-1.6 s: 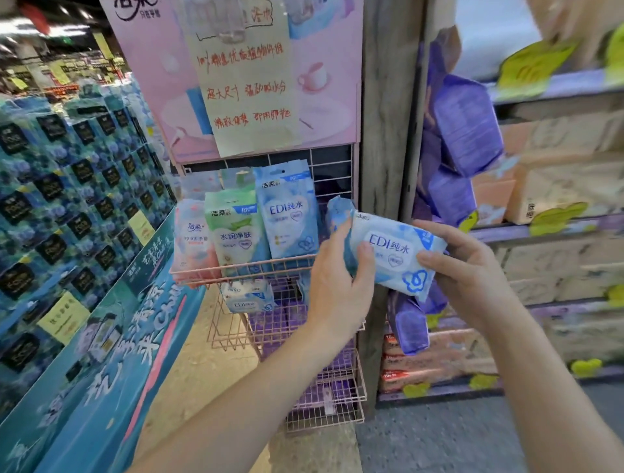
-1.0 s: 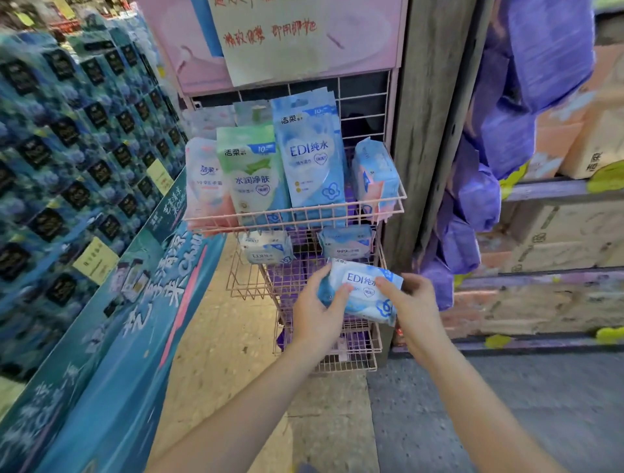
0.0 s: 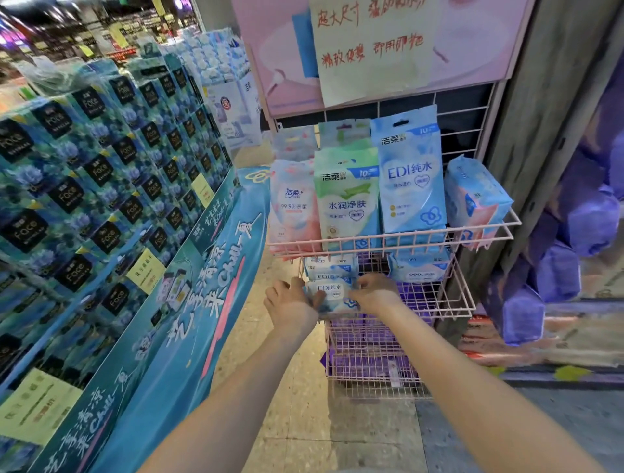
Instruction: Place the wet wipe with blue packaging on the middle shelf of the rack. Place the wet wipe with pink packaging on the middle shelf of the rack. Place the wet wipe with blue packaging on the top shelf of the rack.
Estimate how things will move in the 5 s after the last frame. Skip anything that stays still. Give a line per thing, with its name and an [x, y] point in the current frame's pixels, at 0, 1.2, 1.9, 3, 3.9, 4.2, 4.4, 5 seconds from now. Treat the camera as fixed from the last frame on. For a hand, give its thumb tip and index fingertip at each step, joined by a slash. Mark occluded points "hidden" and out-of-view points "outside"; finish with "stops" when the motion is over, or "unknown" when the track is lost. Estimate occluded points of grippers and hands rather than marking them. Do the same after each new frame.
flat pink and blue 99.9% wipe pack: [477, 202] [512, 161] [510, 311] [441, 291] [435, 289] stops
left hand: [320, 290]/[301, 288] [473, 230]/[455, 203] [478, 298]/[468, 287] [432, 278]/[422, 272] [405, 224]/[406, 195] [394, 226]/[402, 205] [393, 229]/[402, 209] [405, 228]/[413, 221]
right hand: [349, 291]/[356, 291] [526, 180]/[532, 164] [539, 294]/[528, 304] [495, 259]/[496, 251] [405, 205]/[419, 168] [404, 221]/[412, 167] [401, 225]/[400, 182] [411, 217]/[411, 162]

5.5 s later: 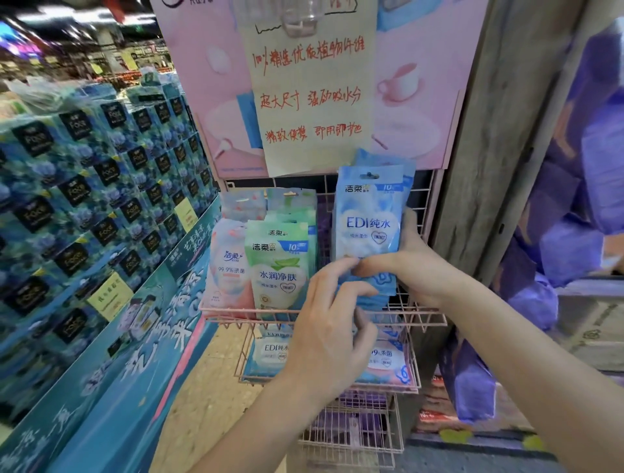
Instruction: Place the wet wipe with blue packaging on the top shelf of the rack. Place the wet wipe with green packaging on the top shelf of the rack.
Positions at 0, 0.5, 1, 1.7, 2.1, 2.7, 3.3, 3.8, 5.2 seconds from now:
bunch of blue EDI wipe pouches: [371, 226] [398, 238] [409, 248] [404, 263] [401, 271] [400, 269] [401, 265] [409, 269] [410, 266]
left hand: [359, 310]/[367, 290] [408, 288]/[375, 241] [400, 298]/[372, 251] [404, 299]/[396, 248] [402, 298]/[370, 232] [409, 298]/[379, 236] [395, 288]/[390, 225] [412, 292]/[396, 223] [265, 277]/[255, 267]
right hand: [358, 275]/[378, 215] [392, 279]/[413, 207] [396, 285]/[386, 241] [413, 288]/[409, 228] [411, 286]/[420, 220] [413, 278]/[409, 232] [401, 269]/[409, 230] [409, 267]/[415, 231] [270, 284]/[295, 237]

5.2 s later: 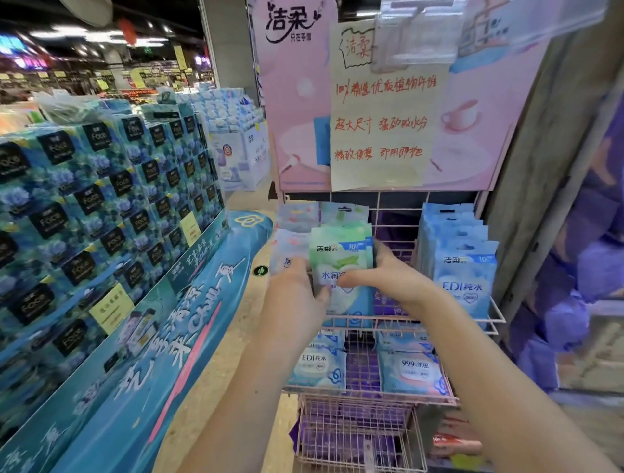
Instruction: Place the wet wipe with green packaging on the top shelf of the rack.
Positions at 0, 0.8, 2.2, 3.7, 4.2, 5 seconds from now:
bunch of green wipe pouches: [343, 273] [348, 268] [380, 271] stops
left hand: [327, 283]/[316, 274] [335, 281]/[329, 263] [374, 304]/[361, 264] [394, 291]/[369, 245] [408, 294]/[376, 254] [398, 293]/[357, 235]
right hand: [336, 289]/[348, 248] [345, 296]/[358, 244] [380, 289]/[385, 238] [382, 271]/[372, 243] [386, 275]/[381, 251] [384, 282]/[378, 242]

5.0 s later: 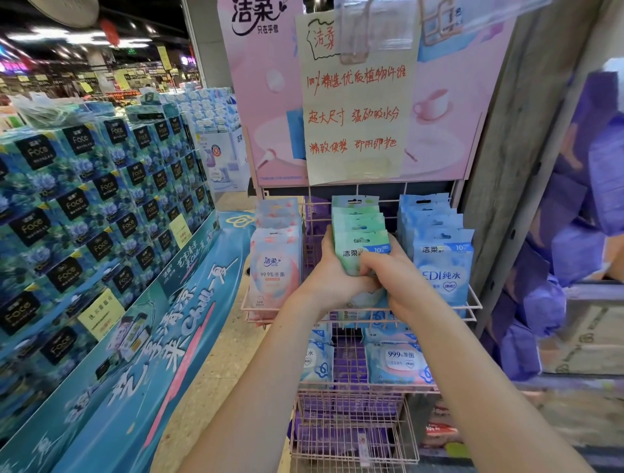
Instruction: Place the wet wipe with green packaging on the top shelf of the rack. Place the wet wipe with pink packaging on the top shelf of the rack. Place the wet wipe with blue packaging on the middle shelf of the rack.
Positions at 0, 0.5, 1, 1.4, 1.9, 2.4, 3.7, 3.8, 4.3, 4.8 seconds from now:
flat blue EDI wet wipe pack: [314, 363] [314, 363] [314, 363] [314, 363] [314, 363] [314, 363] [312, 359] [310, 359] [289, 359] [289, 359]
flat pink and blue 99.9% wipe pack: [399, 363] [399, 363] [399, 363] [399, 363] [399, 363] [399, 363] [399, 363] [399, 363] [399, 363] [419, 369]
bunch of pale pink wipe pouches: [275, 266] [275, 266] [276, 259] [277, 259] [283, 257] [283, 254] [281, 271] stops
left hand: [378, 284]/[337, 229] [371, 280]/[336, 216] [282, 278]/[250, 229] [290, 304]/[276, 240] [300, 300]/[262, 224] [292, 289]/[276, 246] [290, 347]/[275, 327] [295, 350]/[278, 326] [342, 349]/[335, 323] [387, 353]/[373, 332]
right hand: [363, 273]/[357, 234] [372, 267]/[392, 224] [285, 276]/[293, 242] [276, 285]/[289, 250] [284, 287]/[294, 241] [287, 274]/[294, 241] [332, 359]/[331, 337] [325, 364]/[317, 340] [364, 333]/[357, 328] [415, 366]/[419, 337]

